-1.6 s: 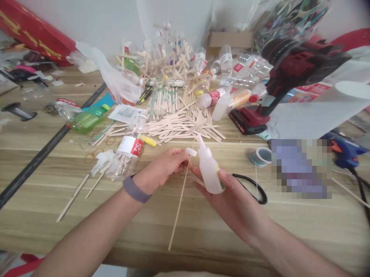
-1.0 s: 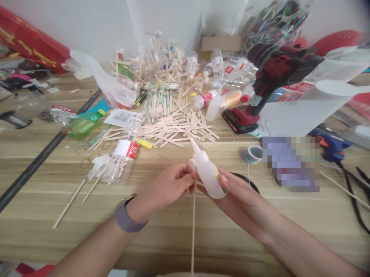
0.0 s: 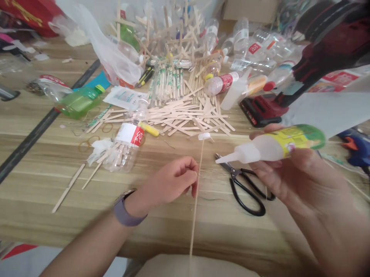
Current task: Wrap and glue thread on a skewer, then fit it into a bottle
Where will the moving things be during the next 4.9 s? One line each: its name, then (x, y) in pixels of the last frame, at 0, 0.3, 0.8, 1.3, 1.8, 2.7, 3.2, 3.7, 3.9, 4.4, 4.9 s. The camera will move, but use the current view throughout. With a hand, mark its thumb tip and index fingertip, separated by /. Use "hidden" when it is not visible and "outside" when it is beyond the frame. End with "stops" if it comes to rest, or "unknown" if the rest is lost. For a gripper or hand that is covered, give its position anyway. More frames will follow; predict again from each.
glue bottle with yellow-green label: (276, 145) (256, 147) (248, 145) (245, 148) (242, 150) (241, 152) (241, 152) (241, 153) (244, 152) (247, 152) (241, 154)
right hand: (289, 148)/(286, 126) (254, 147)/(240, 137) (243, 145)/(233, 139) unknown

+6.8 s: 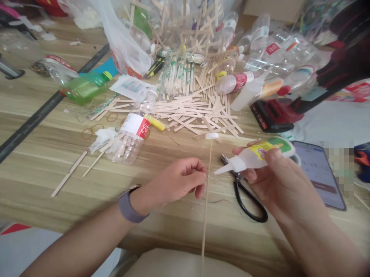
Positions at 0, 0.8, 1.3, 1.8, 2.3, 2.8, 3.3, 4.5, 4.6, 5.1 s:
glue bottle with yellow-green label: (260, 155) (254, 157) (255, 156) (254, 157) (259, 157) (256, 159) (265, 159) (270, 161) (266, 162) (273, 167)
left hand: (205, 178)/(204, 182) (205, 178)/(204, 182) (209, 177)/(206, 182) (211, 176)/(207, 181) (210, 176)/(206, 182) (210, 175)/(206, 181) (211, 176)/(207, 181) stops
right hand: (270, 147)/(249, 150) (261, 152)/(244, 152) (261, 150)/(244, 151) (263, 150)/(245, 152) (265, 150)/(248, 151) (265, 153)/(249, 153) (272, 155)/(252, 152) (269, 160)/(256, 153) (268, 160)/(255, 152) (267, 167)/(257, 155)

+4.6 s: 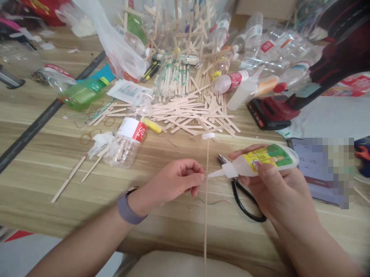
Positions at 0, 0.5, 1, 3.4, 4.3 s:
glue bottle with yellow-green label: (258, 162) (266, 166) (273, 167) hidden (278, 181)
right hand: (260, 159)/(249, 152) (259, 166)/(251, 155) (260, 167)/(254, 155) unknown

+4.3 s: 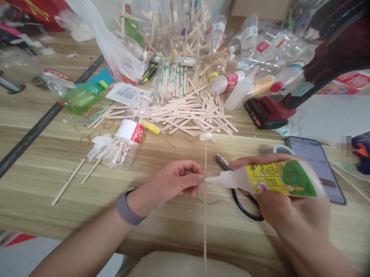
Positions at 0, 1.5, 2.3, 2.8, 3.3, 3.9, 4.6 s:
glue bottle with yellow-green label: (270, 178) (273, 192) (270, 191) (273, 192) (272, 193) (270, 190) (304, 152)
right hand: (257, 189)/(258, 161) (245, 194)/(254, 172) (244, 198)/(255, 172) (246, 195)/(256, 172) (246, 200)/(252, 173) (242, 200)/(248, 171) (318, 153)/(286, 150)

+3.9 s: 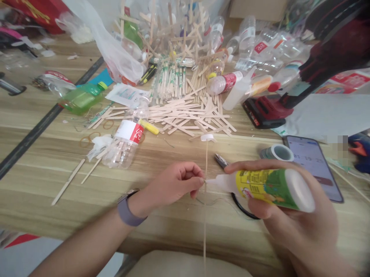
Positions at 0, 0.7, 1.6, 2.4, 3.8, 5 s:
glue bottle with yellow-green label: (265, 186) (301, 149) (256, 148) (255, 153) stops
bamboo skewer with white bottle cap: (205, 203) (201, 200) (199, 203) (199, 206) (191, 196) (179, 208)
thin piece of thread: (210, 203) (212, 204) (210, 206) (206, 207) (199, 173) (195, 180)
left hand: (204, 181)/(201, 184) (202, 178)/(198, 181) (203, 178)/(198, 181) (206, 178)/(196, 181) (199, 171)/(193, 177) (192, 181)/(195, 188)
right hand: (238, 197)/(244, 169) (313, 151)/(283, 149) (241, 152)/(246, 148) (222, 182)/(215, 182) (199, 174)/(205, 178) (194, 178)/(194, 179)

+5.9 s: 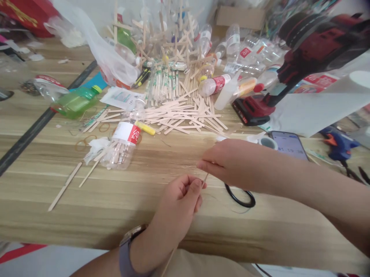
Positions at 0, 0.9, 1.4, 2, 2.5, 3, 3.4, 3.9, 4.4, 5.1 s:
left hand: (202, 178)/(203, 190) (205, 185)/(205, 196) (204, 183)/(204, 194) (200, 183)/(202, 193) (204, 184)/(199, 195) (203, 183)/(200, 197) (202, 181)/(201, 195) (203, 182)/(200, 197) (203, 182)/(201, 199) (203, 183)/(200, 201)
right hand: (201, 168)/(222, 178) (206, 183)/(213, 189) (207, 182)/(208, 186) (206, 179)/(211, 185) (207, 181)/(208, 189) (209, 181)/(210, 188) (203, 178)/(208, 188) (199, 185)/(206, 191) (199, 183)/(206, 193) (202, 182)/(208, 192)

